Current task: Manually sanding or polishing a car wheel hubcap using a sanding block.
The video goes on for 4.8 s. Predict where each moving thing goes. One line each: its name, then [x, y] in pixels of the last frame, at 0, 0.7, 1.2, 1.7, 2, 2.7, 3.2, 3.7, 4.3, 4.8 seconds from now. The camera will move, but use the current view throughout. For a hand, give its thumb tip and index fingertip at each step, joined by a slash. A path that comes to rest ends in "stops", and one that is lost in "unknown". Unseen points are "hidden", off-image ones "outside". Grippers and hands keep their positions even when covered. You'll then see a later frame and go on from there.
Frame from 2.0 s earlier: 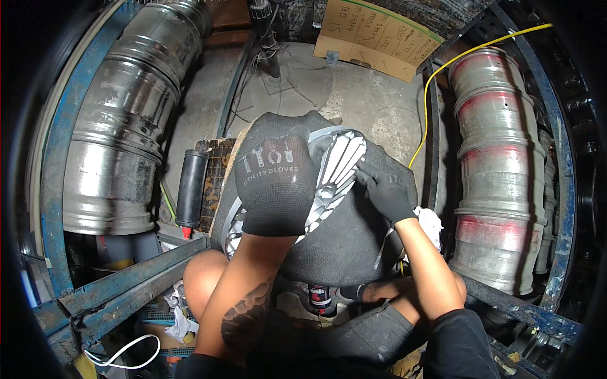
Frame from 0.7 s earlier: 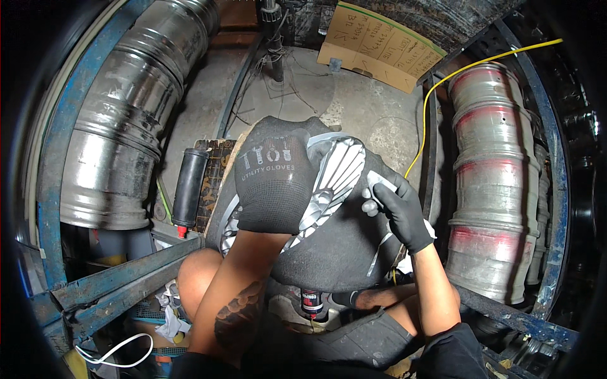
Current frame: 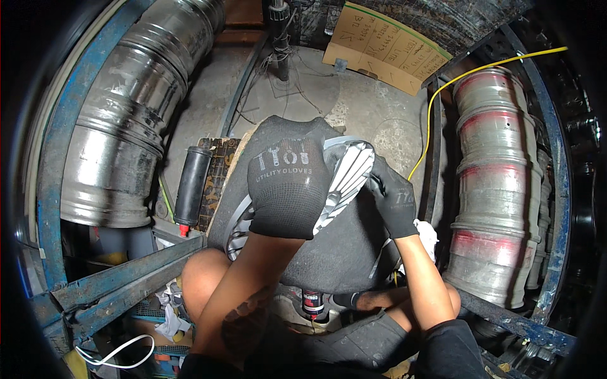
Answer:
silver multi-spoke hubcap: [308, 199] [305, 198] [305, 199] [304, 201] [306, 201] [300, 198] [300, 193] [300, 194] [301, 194] [292, 195]
yellow and gray sanding block: [373, 180] [374, 177] [376, 178] [375, 179] [371, 180] [396, 202] [393, 182] [390, 181] [376, 172] [365, 170]
left hand: [342, 154]/[306, 152] [342, 167]/[312, 151] [346, 167]/[323, 154] [336, 159]/[317, 149] [338, 152]/[319, 146] [319, 141]/[293, 137] [318, 139]/[295, 135] unknown
right hand: [373, 181]/[375, 170] [371, 183]/[370, 172] [378, 188]/[372, 174] [379, 187]/[372, 174] [374, 185]/[371, 172] [396, 203]/[393, 192] [381, 182]/[382, 184] [406, 153]/[379, 178] [378, 182]/[377, 164] [375, 184]/[361, 170]

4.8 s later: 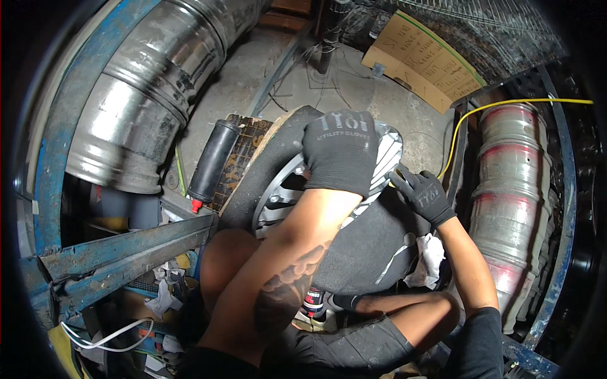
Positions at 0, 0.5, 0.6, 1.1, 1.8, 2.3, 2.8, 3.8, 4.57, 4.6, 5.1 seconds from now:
silver multi-spoke hubcap: [330, 188] [329, 186] [333, 187] [336, 185] [337, 185] [327, 186] [336, 189] [342, 193] [348, 216] [340, 217] [375, 243]
yellow and gray sanding block: [396, 177] [401, 172] [402, 173] [402, 171] [401, 172] [401, 183] [394, 179] [370, 201] [407, 186] [409, 185] [448, 167]
left hand: [368, 139]/[353, 139] [379, 132]/[359, 132] [387, 132]/[364, 131] [383, 135]/[364, 136] [378, 135]/[357, 131] [350, 144]/[329, 140] [373, 136]/[348, 135] [367, 139]/[337, 133] [348, 188]/[336, 179] [351, 199]/[341, 192] [342, 275]/[346, 198]
right hand: [402, 192]/[392, 175] [412, 180]/[402, 169] [409, 182]/[399, 172] [412, 184]/[399, 167] [413, 187]/[394, 169] [415, 200]/[402, 176] [396, 182]/[390, 167] [380, 185]/[365, 190] [405, 197]/[396, 189] [402, 197]/[394, 188] [446, 190]/[443, 163]

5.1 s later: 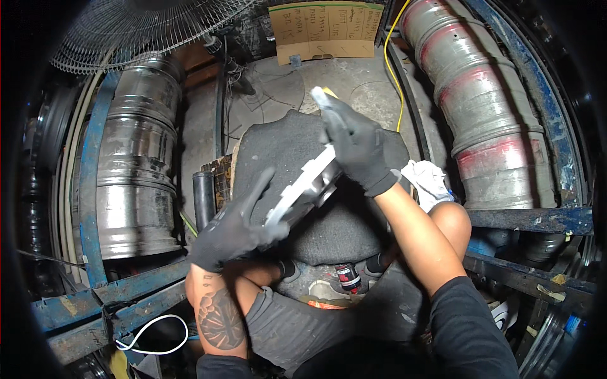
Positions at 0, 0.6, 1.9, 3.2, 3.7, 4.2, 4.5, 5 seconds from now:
silver multi-spoke hubcap: [303, 189] [283, 187] [283, 178] [279, 195] [284, 196] stops
yellow and gray sanding block: [323, 97] [314, 151] [261, 231] [277, 224] [305, 253] [304, 258] [302, 263] [264, 222]
left hand: [287, 226]/[271, 171] [250, 173]/[260, 160] [215, 143]/[258, 147] [264, 178]/[260, 172] [259, 179]/[271, 198] [261, 189]/[266, 197] [258, 174]/[270, 198] [258, 162]/[276, 183]
right hand: [328, 113]/[324, 97] [320, 160]/[306, 149] [271, 225]/[260, 236] [284, 225]/[277, 204] [319, 243]/[298, 234] [301, 243]/[289, 228] [299, 248]/[269, 238] [288, 231]/[273, 219]

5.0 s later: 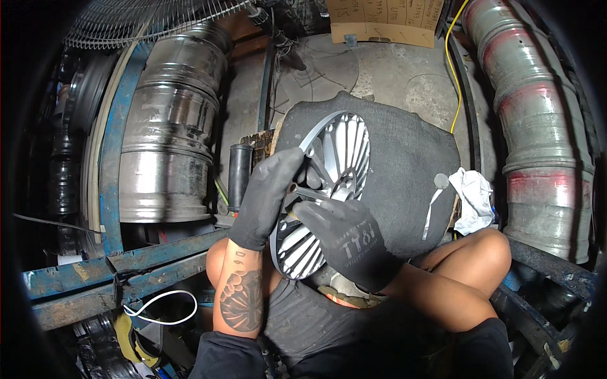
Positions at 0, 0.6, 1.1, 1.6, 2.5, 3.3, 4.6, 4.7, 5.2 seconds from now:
yellow and gray sanding block: [292, 214] [293, 214] [353, 209] [345, 198] [319, 198] hidden [295, 198] [307, 190] [294, 192]
left hand: [294, 149]/[312, 175] [317, 155]/[319, 168] [318, 160]/[321, 172] [322, 150]/[324, 169] [323, 145]/[320, 157] [325, 161]/[321, 169] [316, 140]/[313, 162] [318, 131]/[316, 158] [319, 134]/[316, 157]
right hand: [317, 228]/[302, 213] [325, 236]/[301, 219] [365, 219]/[351, 207] [358, 216]/[363, 203] [337, 210]/[321, 193] [364, 224]/[338, 205] [304, 221]/[287, 203] [311, 218]/[295, 196] [302, 215]/[292, 192]

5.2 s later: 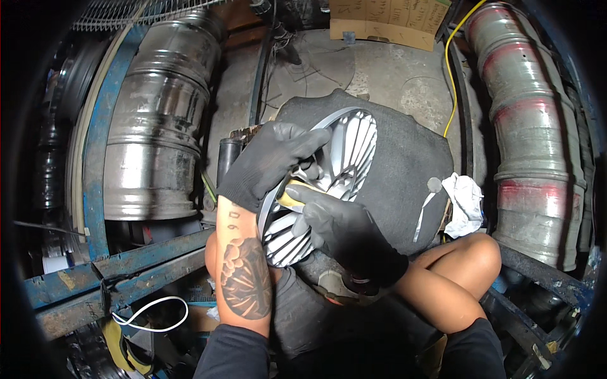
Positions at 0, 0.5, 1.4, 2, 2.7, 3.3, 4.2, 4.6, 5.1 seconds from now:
silver multi-spoke hubcap: [319, 186] [317, 189] [323, 187] [324, 184] [325, 181] [321, 183] [332, 179] [334, 183] [331, 186]
yellow and gray sanding block: [295, 195] [298, 200] [311, 210] [306, 194] [317, 194] [300, 200] [306, 193] [306, 204] [311, 199]
left hand: [323, 136]/[319, 158] [329, 139]/[320, 165] [330, 145]/[324, 170] [327, 138]/[322, 162] [324, 137]/[318, 162] [318, 142]/[316, 162] [341, 137]/[331, 165] [350, 140]/[341, 166] [351, 143]/[346, 168]
right hand: [304, 220]/[292, 195] [293, 231]/[283, 207] [314, 231]/[302, 205] [296, 223]/[289, 199] [311, 219]/[302, 192] [298, 227]/[285, 202] [320, 180]/[287, 205] [321, 202]/[285, 234] [320, 203]/[295, 230]

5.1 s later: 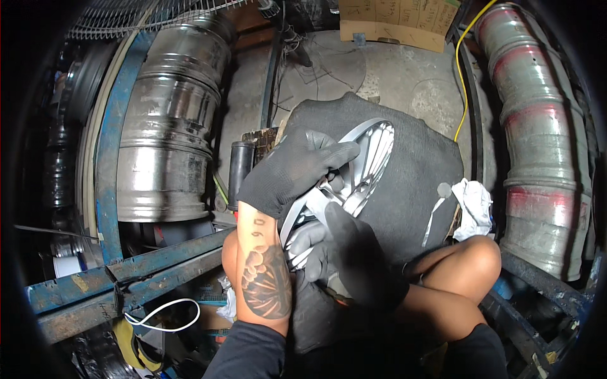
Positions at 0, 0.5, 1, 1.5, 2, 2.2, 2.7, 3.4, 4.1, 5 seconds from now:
silver multi-spoke hubcap: [339, 191] [328, 187] [338, 188] [334, 194] [341, 195] [357, 191] [358, 172] [318, 172] [319, 168] [322, 167]
yellow and gray sanding block: [319, 205] [325, 203] [320, 206] [324, 204] [339, 196] [389, 162] [392, 130] [367, 151] [381, 144] [388, 122]
left hand: [359, 148]/[354, 173] [332, 136]/[334, 146] [361, 143]/[351, 167] [360, 140]/[341, 169] [379, 139]/[362, 149] [373, 134]/[367, 130] [304, 190]/[302, 175] [303, 127]/[310, 117] [294, 124]/[297, 120] [309, 131]/[309, 114]
right hand: [327, 209]/[303, 235] [340, 212]/[316, 236] [321, 219]/[302, 226] [321, 231]/[324, 221] [364, 177]/[332, 207] [412, 150]/[407, 174] [392, 152]/[393, 147] [387, 150]/[384, 135] [398, 148]/[382, 149] [390, 140]/[386, 123]

